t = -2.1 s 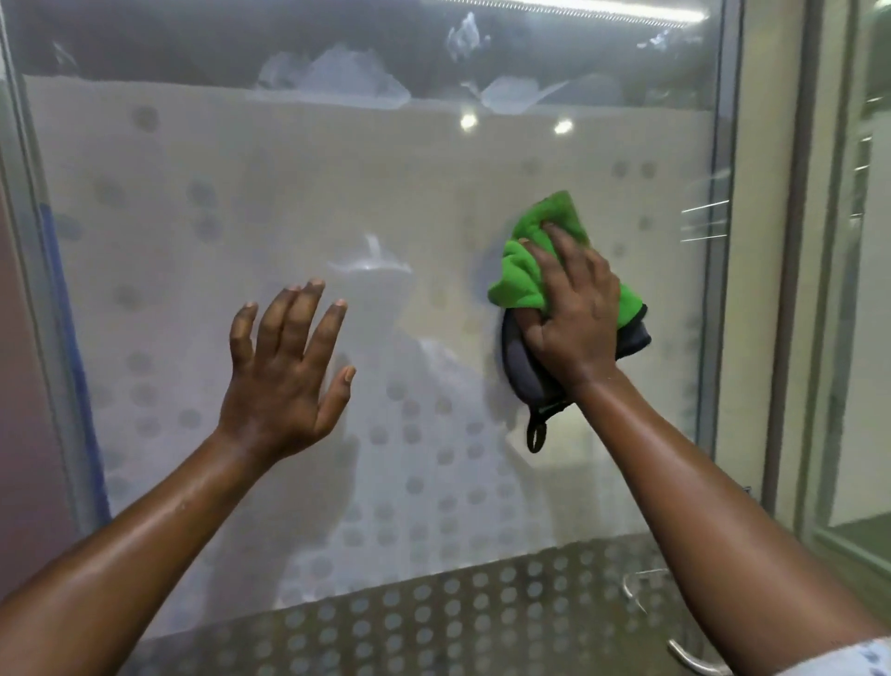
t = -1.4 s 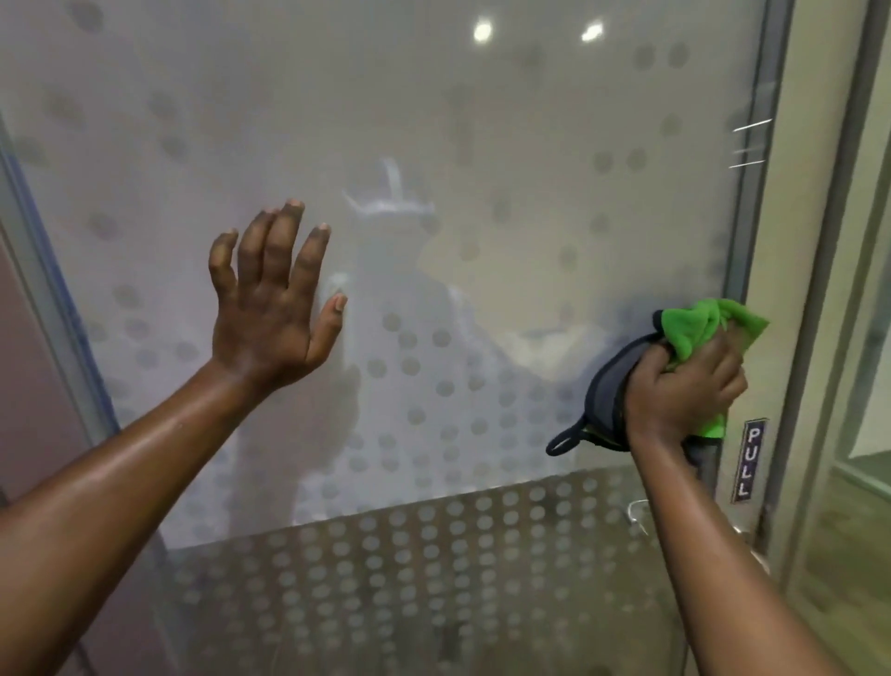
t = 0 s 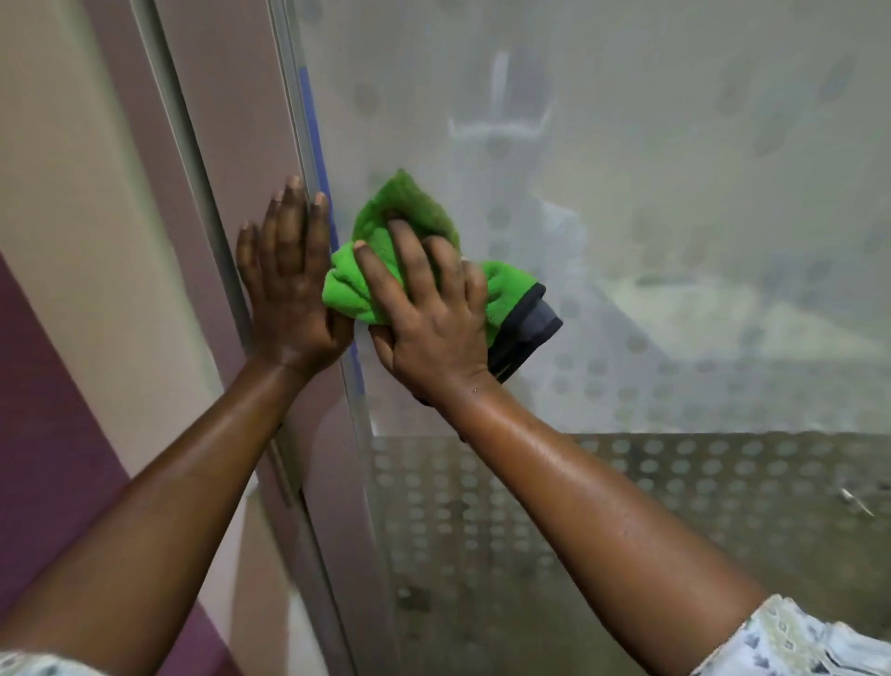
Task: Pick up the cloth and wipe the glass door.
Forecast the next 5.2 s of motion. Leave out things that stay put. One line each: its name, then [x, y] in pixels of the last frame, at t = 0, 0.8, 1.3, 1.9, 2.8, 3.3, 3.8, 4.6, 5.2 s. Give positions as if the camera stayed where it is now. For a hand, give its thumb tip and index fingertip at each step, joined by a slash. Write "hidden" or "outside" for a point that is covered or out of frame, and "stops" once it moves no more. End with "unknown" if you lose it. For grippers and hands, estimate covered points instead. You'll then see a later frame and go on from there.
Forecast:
green and grey cloth: [425, 286] [643, 447] [684, 468] [614, 498] [627, 662] [565, 594] [489, 509] [547, 325] [518, 168]
left hand: [349, 267]/[309, 195] [468, 438]/[466, 382] [460, 432]/[464, 381] [514, 491]/[544, 444] [538, 544]/[564, 498] [450, 544]/[479, 503] [435, 460]/[461, 411] [389, 243]/[389, 173] [393, 238]/[388, 169]
right hand: [381, 305]/[376, 239] [606, 458]/[608, 408] [655, 451]/[730, 427] [585, 515]/[609, 454] [647, 659]/outside unknown

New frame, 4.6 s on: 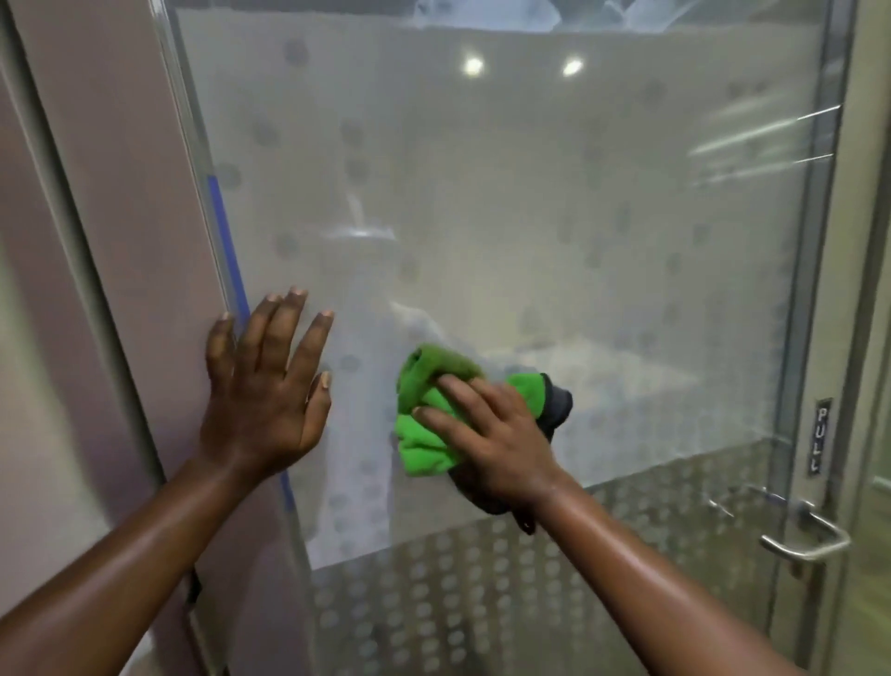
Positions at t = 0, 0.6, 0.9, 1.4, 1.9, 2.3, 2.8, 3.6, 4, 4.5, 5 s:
green and grey cloth: [473, 418] [430, 296] [505, 185] [720, 266] [589, 149] [468, 254] [434, 314] [546, 392] [724, 370] [432, 513] [490, 662]
left hand: [319, 368]/[315, 307] [323, 363]/[314, 304] [345, 308]/[311, 260] [348, 286]/[308, 233] [346, 288]/[309, 235] [339, 287]/[312, 234] [337, 288]/[314, 235] [340, 288]/[313, 233] [343, 288]/[317, 234] [346, 309]/[322, 249] [433, 503]/[418, 477]
right hand: [455, 430]/[426, 399] [395, 318]/[378, 257] [478, 209]/[458, 150] [713, 254]/[753, 216] [555, 132]/[590, 65] [436, 288]/[403, 253] [400, 341]/[377, 292] [534, 412]/[500, 393] [729, 352]/[771, 336] [405, 525]/[419, 448] [479, 614]/[463, 553]

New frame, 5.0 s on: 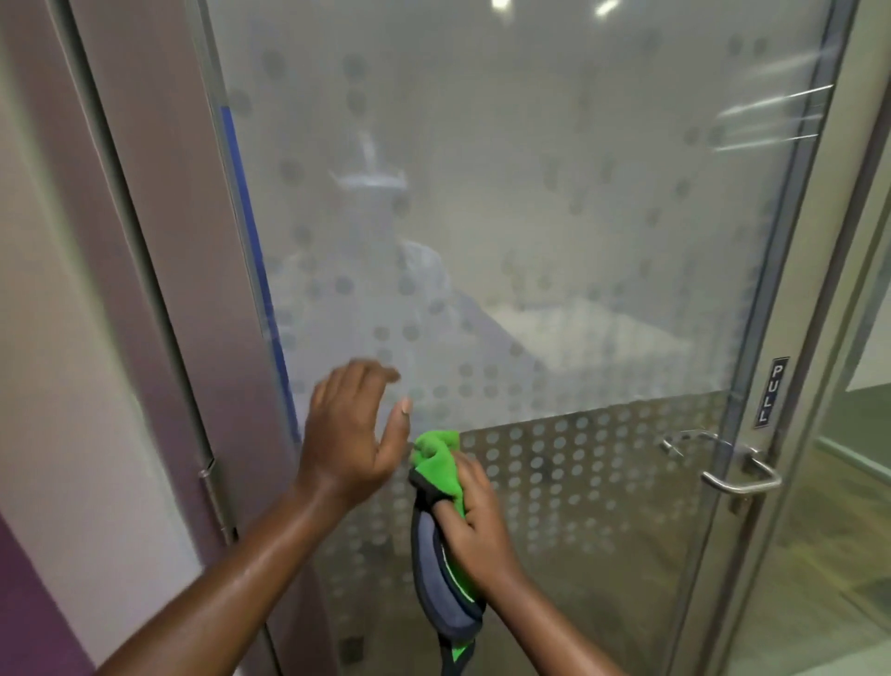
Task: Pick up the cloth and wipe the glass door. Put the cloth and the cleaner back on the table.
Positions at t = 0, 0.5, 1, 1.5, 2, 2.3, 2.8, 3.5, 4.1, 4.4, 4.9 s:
green and grey cloth: [443, 530] [566, 535] [654, 559] outside outside outside hidden hidden hidden hidden hidden
left hand: [402, 399]/[394, 382] [545, 477]/[535, 466] [566, 510]/[602, 518] [627, 595]/[550, 551] outside outside outside unknown
right hand: [438, 496]/[429, 449] [544, 485]/[524, 427] [633, 505]/[603, 525] [752, 625]/[746, 553] outside outside unknown

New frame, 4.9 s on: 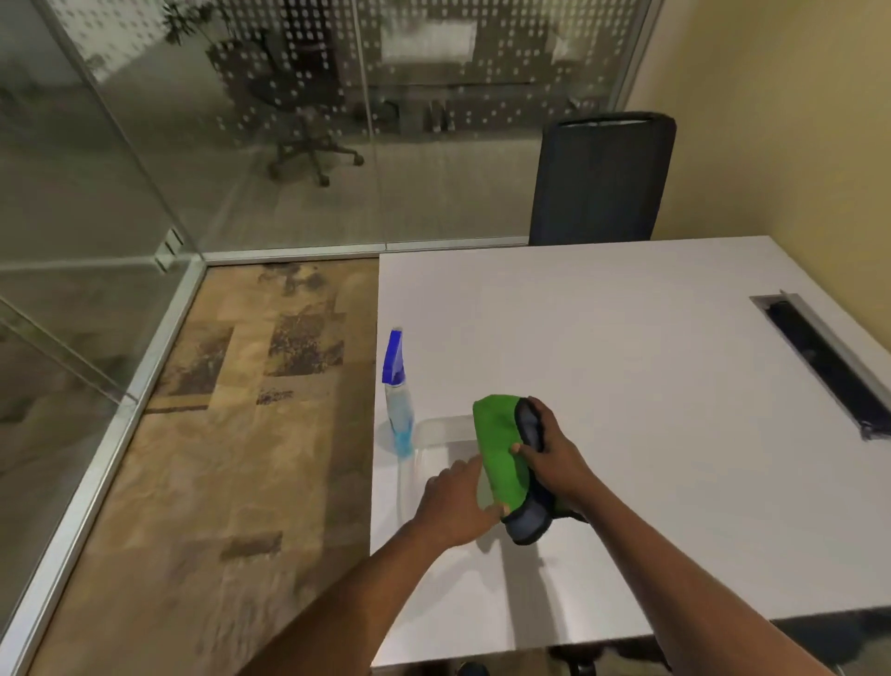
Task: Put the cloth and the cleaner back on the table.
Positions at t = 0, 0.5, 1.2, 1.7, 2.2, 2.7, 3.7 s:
spray bottle with blue nozzle: [398, 397] [398, 397] [398, 397] [398, 397] [394, 390] [385, 397] [424, 448]
left hand: [507, 501]/[483, 452] [508, 514]/[485, 464] [478, 517]/[463, 506] [479, 496]/[461, 475] [423, 395]/[379, 386] [400, 393]/[377, 389] [447, 453]/[417, 441]
right hand: [513, 443]/[529, 397] [498, 467]/[494, 423] [500, 479]/[497, 450] [493, 481]/[494, 454] [478, 530]/[486, 508] [492, 544]/[483, 526] [478, 535]/[468, 522]

